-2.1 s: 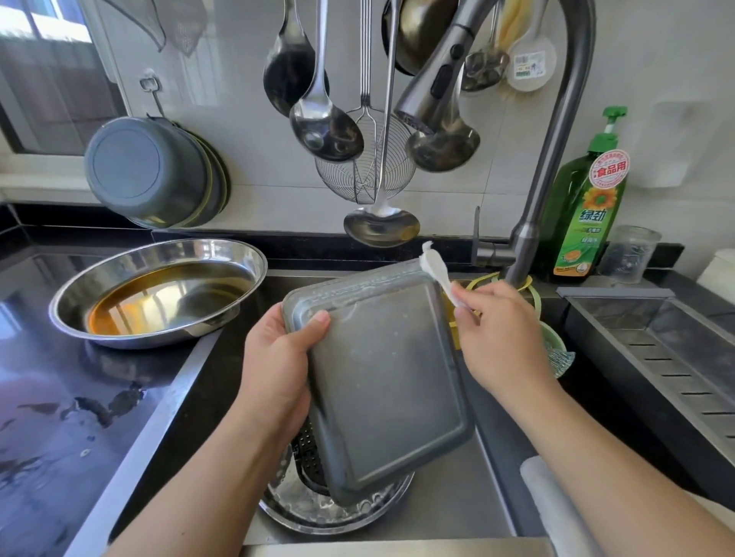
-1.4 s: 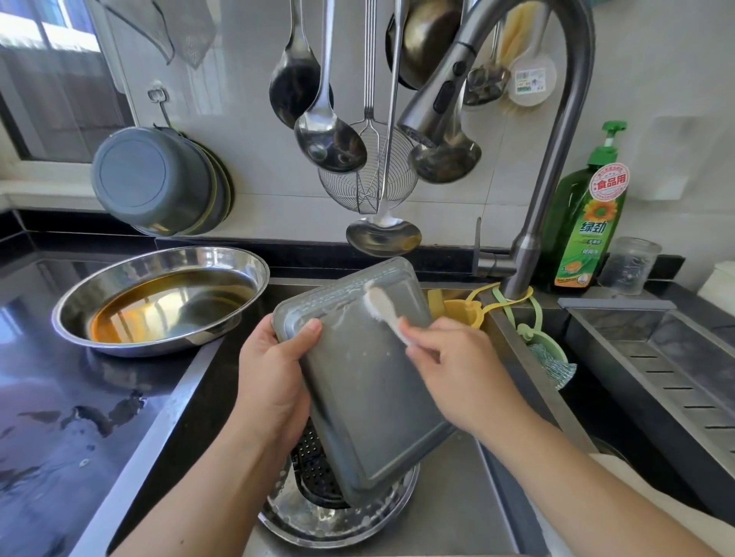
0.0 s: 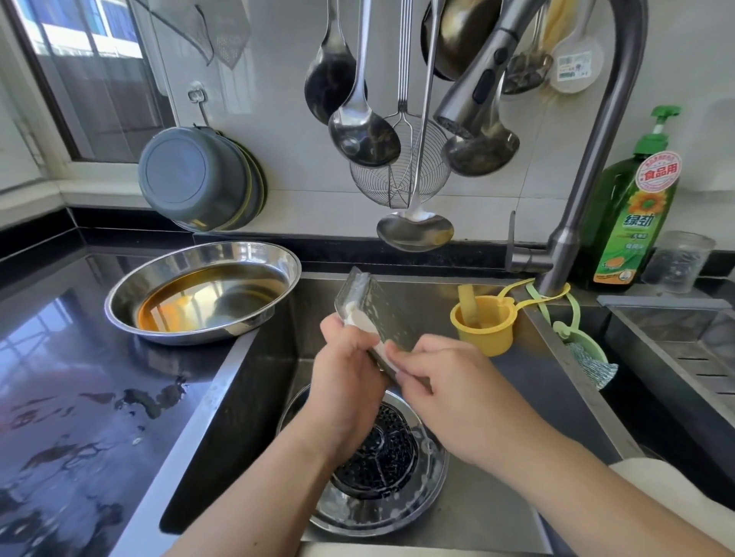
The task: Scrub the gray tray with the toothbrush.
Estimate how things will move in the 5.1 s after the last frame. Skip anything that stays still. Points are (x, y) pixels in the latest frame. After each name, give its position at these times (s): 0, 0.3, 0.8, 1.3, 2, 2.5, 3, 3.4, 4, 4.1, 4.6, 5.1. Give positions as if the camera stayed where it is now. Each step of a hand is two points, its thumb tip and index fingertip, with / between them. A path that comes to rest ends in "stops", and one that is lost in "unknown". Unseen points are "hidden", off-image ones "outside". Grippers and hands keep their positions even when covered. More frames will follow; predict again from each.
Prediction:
gray rectangular tray: (377, 327) (390, 354) (388, 358) (407, 391) (253, 513) outside outside outside outside outside outside outside
white toothbrush: (373, 340) (381, 362) (382, 369) (377, 348) (296, 486) outside outside outside (152, 517) (167, 504) (248, 386) (231, 420)
left hand: (382, 346)/(373, 314) (335, 296)/(383, 301) (318, 293)/(379, 295) (335, 307)/(388, 315) (117, 485)/(138, 450) outside outside/(113, 500) outside/(117, 502) outside/(113, 497) outside/(111, 495) stops
right hand: (393, 362)/(374, 351) (406, 377)/(383, 357) (408, 383)/(384, 357) (401, 368)/(380, 340) (347, 498)/(299, 458) outside outside/(164, 550) outside/(140, 541) (177, 513)/(163, 503) (195, 490)/(183, 483) (273, 386)/(267, 381) (258, 423)/(245, 418)

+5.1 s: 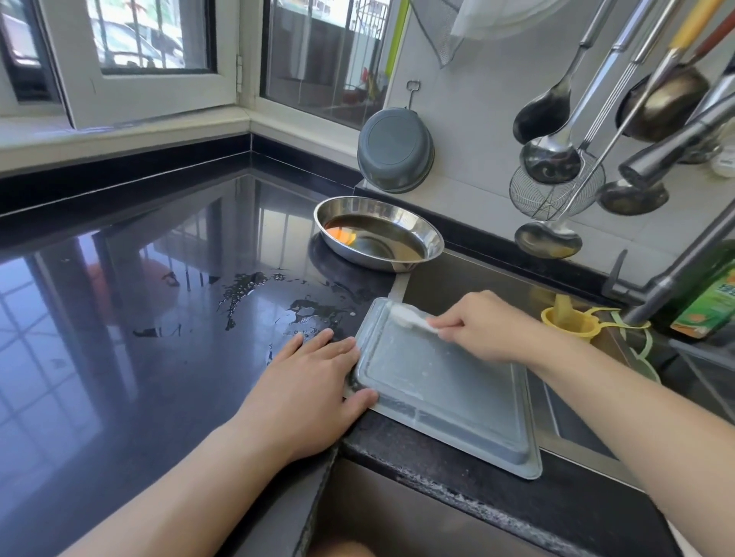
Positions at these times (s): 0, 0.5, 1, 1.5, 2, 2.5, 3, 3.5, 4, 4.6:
gray rectangular tray: (443, 380) (445, 380) (444, 379) (445, 378) (446, 378) (446, 376) (450, 379) (452, 380) (468, 383) (440, 441)
white toothbrush: (418, 322) (436, 329) (456, 322) (453, 331) (420, 393) (440, 396) (410, 348) (404, 357) (505, 333) (546, 380)
left hand: (377, 384)/(365, 334) (379, 382)/(365, 333) (380, 384)/(364, 335) (379, 383)/(365, 335) (380, 383)/(365, 336) (380, 384)/(366, 337) (383, 390)/(369, 341) (387, 383)/(369, 339) (376, 369)/(359, 379) (444, 367)/(441, 335)
right hand: (440, 328)/(424, 324) (456, 335)/(439, 330) (477, 328)/(461, 321) (477, 335)/(461, 328) (450, 398)/(423, 389) (471, 401)/(442, 388) (437, 347)/(414, 346) (434, 353)/(412, 350) (525, 350)/(513, 361) (575, 399)/(539, 374)

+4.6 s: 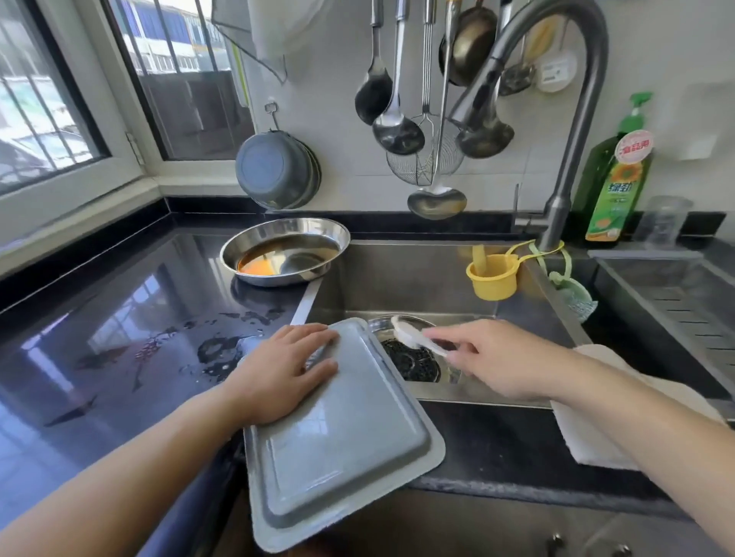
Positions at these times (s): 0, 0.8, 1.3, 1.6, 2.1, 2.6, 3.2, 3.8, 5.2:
gray rectangular tray: (335, 427) (344, 424) (371, 414) (377, 426) (377, 408) (373, 395) (371, 388) (348, 365) (336, 371)
white toothbrush: (420, 339) (380, 331) (408, 337) (395, 354) (396, 340) (386, 339) (385, 369) (383, 369) (424, 405)
left hand: (335, 358)/(338, 328) (342, 355)/(342, 328) (338, 355)/(330, 349) (324, 366)/(327, 343) (311, 360)/(319, 334) (308, 357)/(314, 332) (311, 364)/(311, 330) (298, 364)/(282, 334) (297, 425)/(289, 356)
right hand: (448, 347)/(415, 336) (404, 330)/(392, 336) (439, 337)/(415, 340) (423, 353)/(393, 360) (430, 338)/(393, 336) (417, 333)/(383, 334) (423, 358)/(378, 354) (431, 372)/(377, 353) (467, 401)/(431, 397)

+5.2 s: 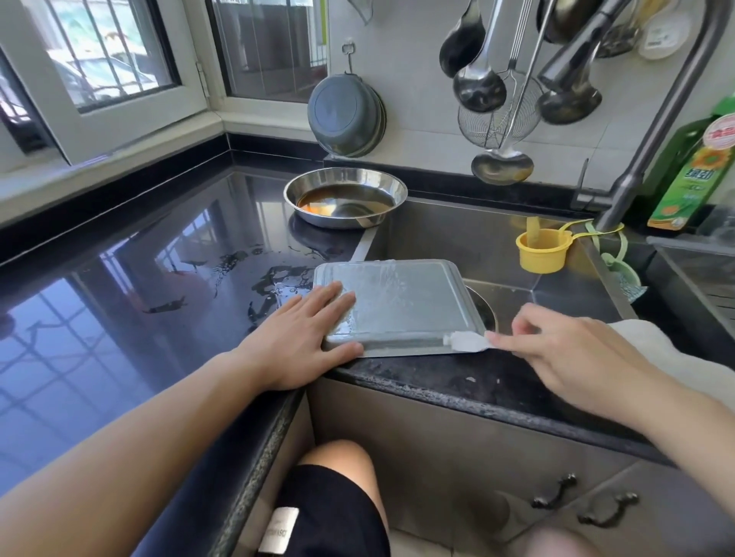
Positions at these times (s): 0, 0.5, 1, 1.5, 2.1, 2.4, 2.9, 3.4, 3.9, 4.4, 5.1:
white toothbrush: (475, 342) (456, 327) (418, 306) (443, 317) (452, 328) (462, 338) (473, 313) (469, 301) (459, 290) (435, 292) (434, 275)
right hand: (517, 344)/(483, 337) (481, 332)/(450, 321) (440, 303)/(416, 303) (467, 316)/(441, 310) (489, 344)/(455, 319) (484, 355)/(455, 333) (498, 322)/(472, 305) (496, 307)/(473, 295) (490, 299)/(468, 290) (473, 298)/(442, 289) (463, 278)/(444, 274)

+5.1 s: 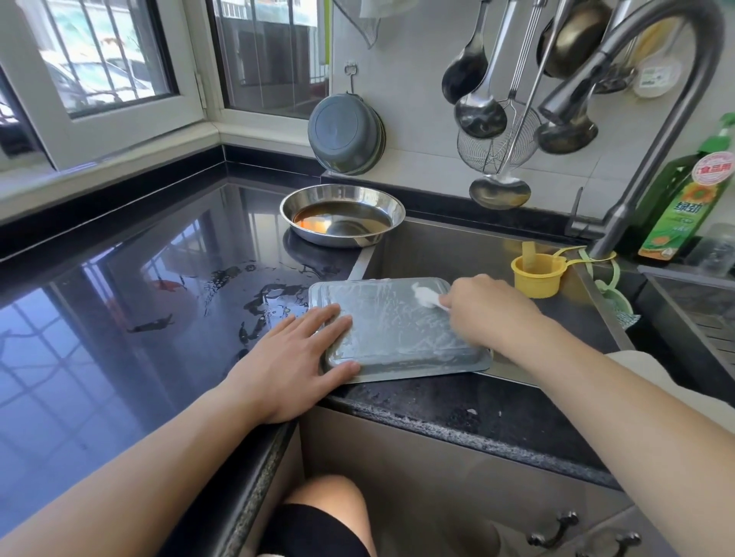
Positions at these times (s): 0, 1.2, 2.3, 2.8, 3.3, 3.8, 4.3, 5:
gray rectangular tray: (393, 326) (392, 327) (375, 326) (342, 340) (347, 341) (347, 340) (349, 340) (368, 337)
white toothbrush: (434, 300) (386, 282) (467, 341) (432, 341) (399, 372) (400, 373) (392, 401) (369, 394)
left hand: (356, 358)/(351, 308) (357, 358)/(350, 308) (325, 330)/(321, 316) (320, 329)/(316, 309) (319, 331)/(317, 307) (321, 332)/(317, 310) (325, 332)/(322, 307) (326, 329)/(341, 313)
right hand: (465, 305)/(444, 299) (416, 289)/(405, 285) (504, 355)/(474, 354) (459, 344)/(426, 334) (421, 379)/(395, 367) (424, 384)/(395, 361) (444, 433)/(405, 405) (410, 406)/(376, 375)

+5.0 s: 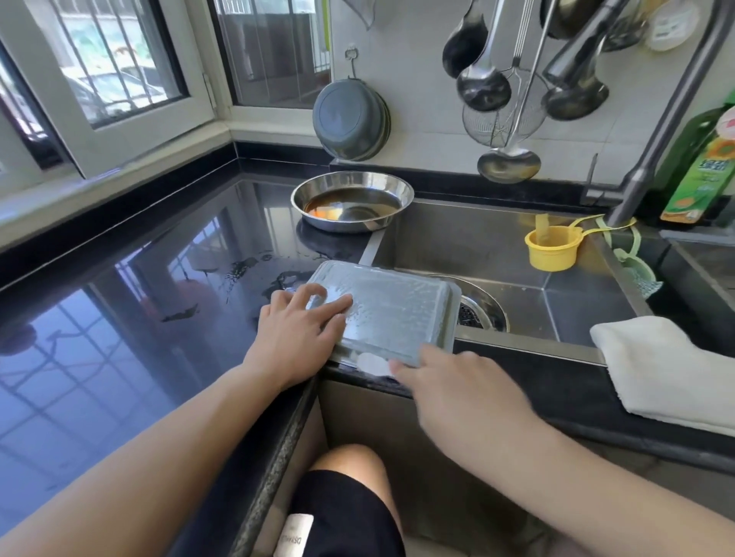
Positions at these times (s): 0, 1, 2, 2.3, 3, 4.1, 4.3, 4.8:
gray rectangular tray: (379, 316) (388, 319) (400, 324) (382, 324) (385, 328) (394, 330) (386, 329) (385, 330)
white toothbrush: (380, 366) (480, 330) (476, 339) (423, 378) (488, 327) (518, 311) (508, 344) (474, 344)
left hand: (338, 309)/(353, 295) (318, 318)/(354, 296) (360, 303)/(368, 308) (382, 296)/(382, 286) (385, 298)/(388, 277) (394, 303)/(402, 280) (386, 306)/(401, 289) (403, 302)/(402, 290)
right hand: (419, 375)/(386, 348) (499, 318)/(477, 318) (491, 325)/(482, 331) (448, 362)/(427, 362) (514, 320)/(512, 325) (543, 323)/(541, 327) (528, 351)/(509, 350) (500, 366)/(515, 384)

